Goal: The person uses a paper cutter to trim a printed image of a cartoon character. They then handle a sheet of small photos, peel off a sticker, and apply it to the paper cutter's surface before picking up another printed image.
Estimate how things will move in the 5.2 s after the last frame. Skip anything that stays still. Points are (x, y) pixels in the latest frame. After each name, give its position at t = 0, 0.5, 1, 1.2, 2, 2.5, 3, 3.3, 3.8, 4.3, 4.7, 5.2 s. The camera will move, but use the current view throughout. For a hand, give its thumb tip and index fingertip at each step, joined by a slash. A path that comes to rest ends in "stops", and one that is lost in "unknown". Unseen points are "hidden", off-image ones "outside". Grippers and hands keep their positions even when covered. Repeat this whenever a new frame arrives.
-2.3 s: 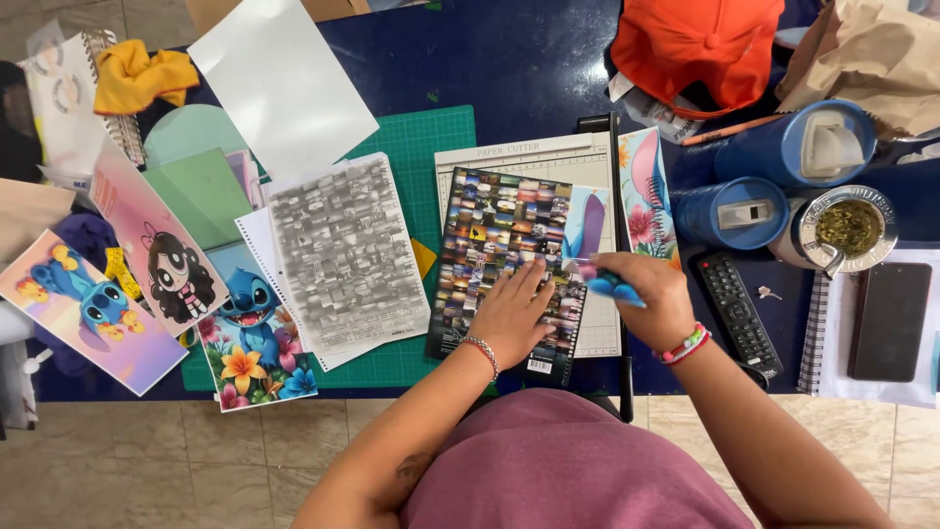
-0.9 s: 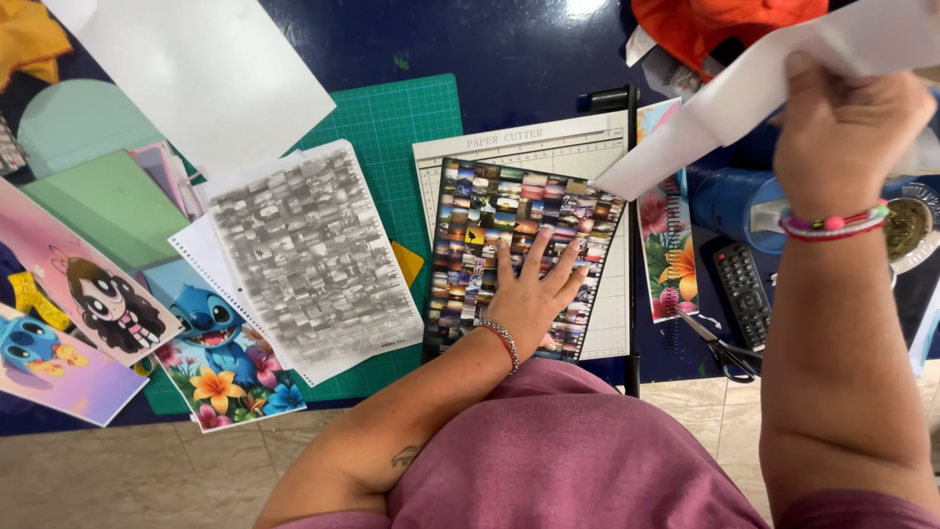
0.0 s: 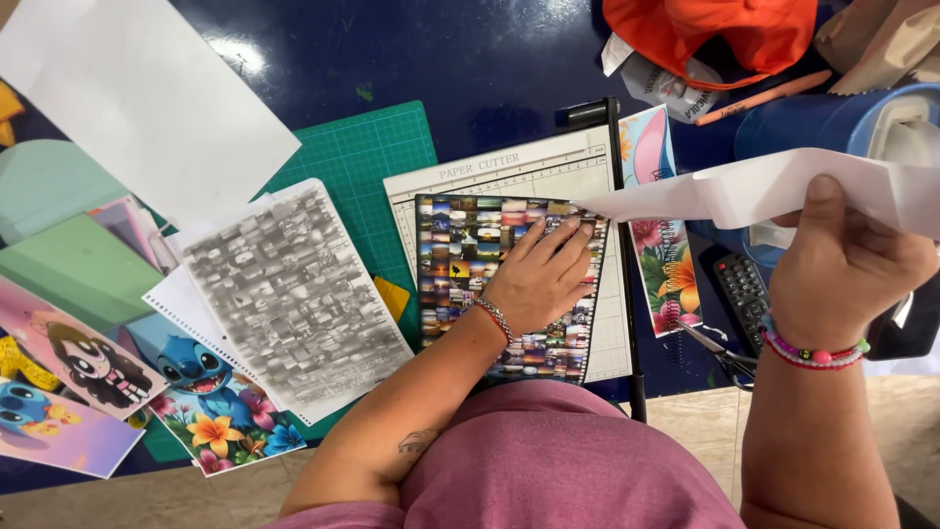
floral Stitch sticker strip: (778, 185) (777, 239) (738, 285) (718, 308) (594, 388) (596, 366) (605, 346) (599, 340) (593, 334) (605, 332) (599, 326) (598, 321)
left hand: (594, 281)/(589, 256) (590, 272)/(595, 233) (590, 270)/(594, 233) (580, 249)/(592, 227) (567, 250)/(562, 239) (592, 233)/(582, 229) (606, 225)/(589, 232) (604, 219)/(589, 233) stops
right hand: (822, 182)/(820, 192) (824, 247)/(829, 249) unknown

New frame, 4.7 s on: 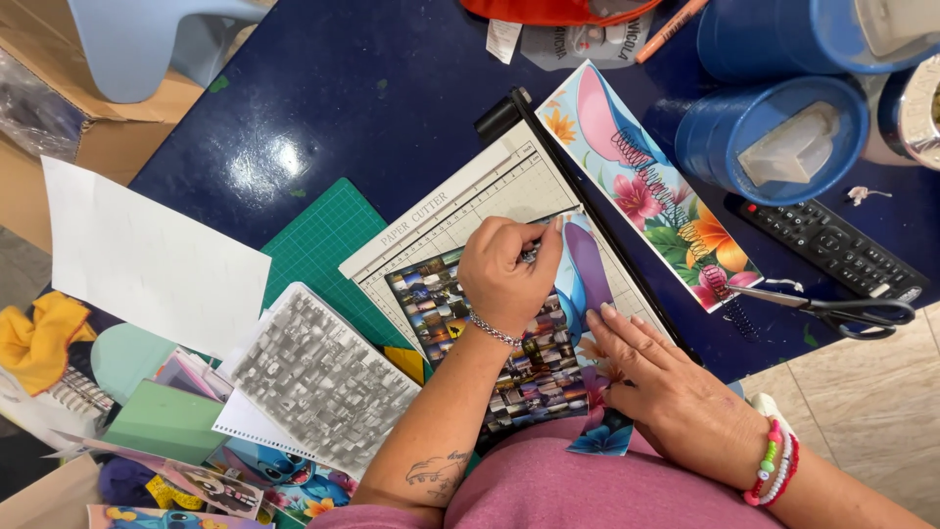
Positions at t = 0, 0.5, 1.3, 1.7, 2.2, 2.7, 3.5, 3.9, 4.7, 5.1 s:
floral Stitch sticker strip: (593, 341) (591, 335) (589, 329) (589, 330) (591, 332) (590, 332) (591, 336) (592, 337) (640, 324) (653, 332)
right hand: (609, 395)/(613, 402) (613, 387)/(612, 393) (602, 386)/(606, 384) (601, 385)/(610, 385) (605, 380)/(606, 378) (602, 382)/(605, 376) (616, 390)/(609, 383) (632, 399)/(610, 390) (696, 372)/(685, 364) (733, 393)/(700, 370)

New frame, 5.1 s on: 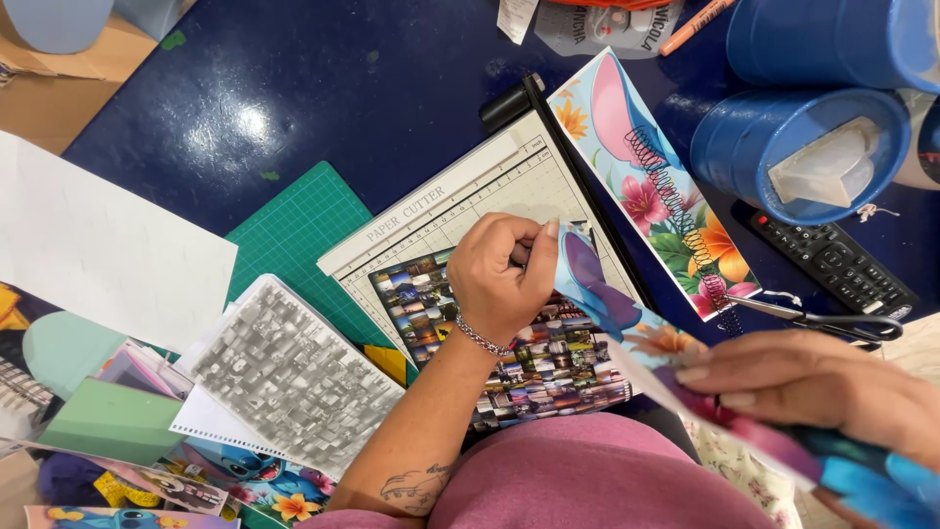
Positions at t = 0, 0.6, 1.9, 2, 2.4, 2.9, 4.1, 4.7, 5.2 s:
floral Stitch sticker strip: (676, 356) (665, 370) (619, 364) (619, 363) (613, 362) (609, 357) (616, 354) (616, 347) (615, 345)
left hand: (552, 222)/(540, 245) (546, 226)/(532, 229) (570, 216)/(547, 244) (569, 215)/(547, 244) (582, 219)/(547, 240) (587, 223)/(544, 235) stops
right hand: (767, 432)/(730, 403) (736, 431)/(689, 408) (632, 440)/(611, 425) (635, 437)/(608, 422) (629, 434)/(599, 415) (623, 431)/(594, 412) (617, 430)/(601, 415) (621, 416)/(606, 407) (620, 417)/(603, 403)

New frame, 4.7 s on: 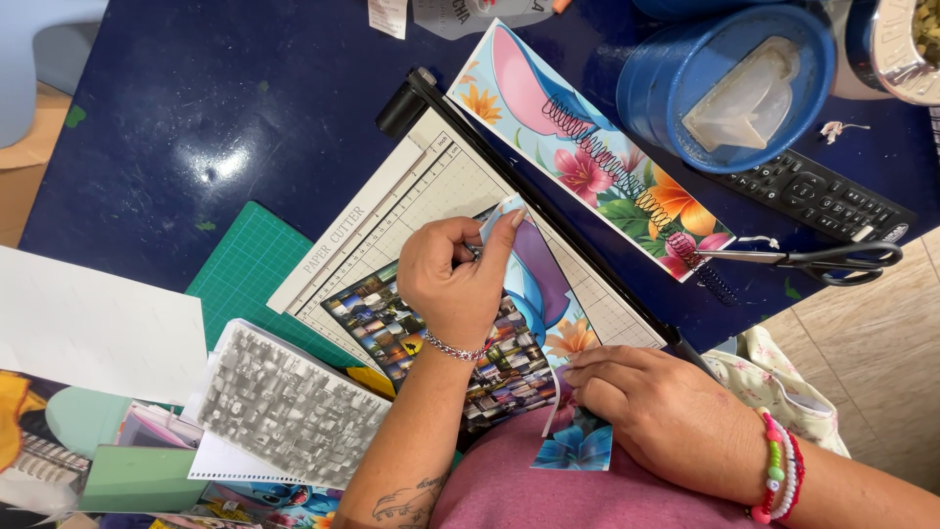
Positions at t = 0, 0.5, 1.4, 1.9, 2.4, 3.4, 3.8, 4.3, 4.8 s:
right hand: (591, 408)/(575, 400) (592, 408)/(574, 395) (588, 413)/(574, 400) (589, 416)/(580, 406) (593, 415)/(580, 405) (607, 402)/(577, 389) (616, 393)/(573, 377) (620, 366)/(580, 383) (613, 361)/(579, 380)

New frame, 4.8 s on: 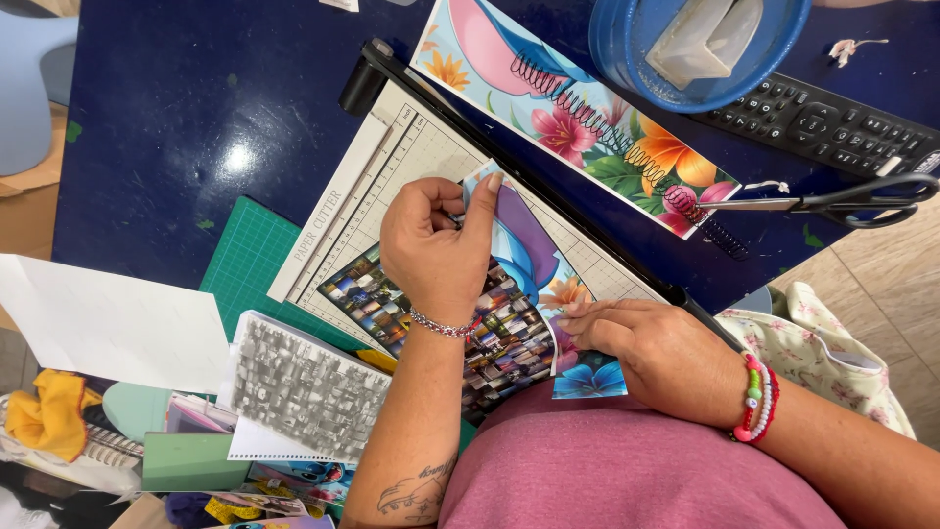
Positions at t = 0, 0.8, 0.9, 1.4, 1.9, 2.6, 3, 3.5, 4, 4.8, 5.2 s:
floral Stitch sticker strip: (566, 295) (564, 297) (564, 294) (561, 293) (564, 295) (554, 296) (557, 289) (558, 296) (561, 297) (566, 306) (574, 318)
left hand: (489, 174)/(458, 197) (491, 176)/(460, 199) (491, 177)/(460, 200) (491, 178)/(462, 200) (536, 214)/(464, 198) (470, 209)/(434, 191) (433, 196)/(415, 185) (504, 263)/(514, 211) (522, 289)/(559, 258) (552, 346)/(574, 274) (543, 359)/(581, 277)
right hand: (608, 327)/(575, 349) (609, 326)/(577, 347) (605, 328)/(577, 348) (587, 347)/(575, 343) (589, 350)/(574, 341) (596, 355)/(569, 349) (582, 374)/(569, 349) (581, 361)/(576, 351) (589, 368)/(578, 359) (640, 372)/(603, 363) (664, 425)/(629, 400)

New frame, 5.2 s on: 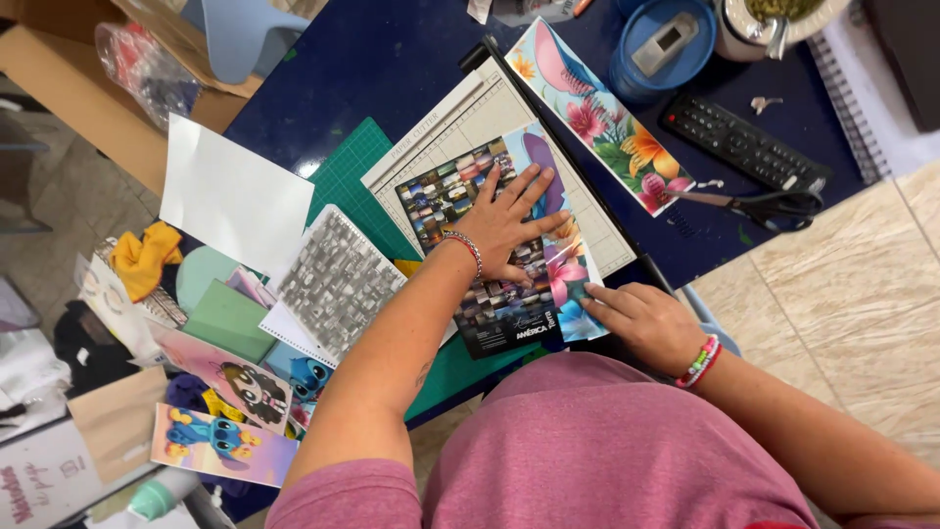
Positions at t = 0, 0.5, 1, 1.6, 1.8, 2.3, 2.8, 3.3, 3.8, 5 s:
floral Stitch sticker strip: (558, 235) (534, 218) (529, 191) (543, 210) (541, 207) (540, 206) (541, 209) (536, 206) stops
white backing paper strip: hidden (593, 316) (593, 289) (651, 451) (621, 416) (577, 353) (580, 346) (589, 346) stops
left hand: (529, 282)/(569, 212) (522, 268)/(546, 196) (521, 285)/(524, 229) (529, 294)/(562, 237) (531, 287)/(564, 251) (551, 296)/(588, 273) (559, 318)/(600, 302) (590, 288)/(613, 253) (551, 192)/(527, 125) (521, 149)/(485, 96)
right hand: (604, 315)/(583, 300) (603, 305)/(581, 294) (657, 378)/(633, 365) (630, 407)/(640, 411) (581, 359)/(590, 353) (589, 293)/(592, 285) (602, 283)/(598, 290) (604, 279)/(609, 276) (607, 284)/(612, 287) (596, 288)/(604, 287)

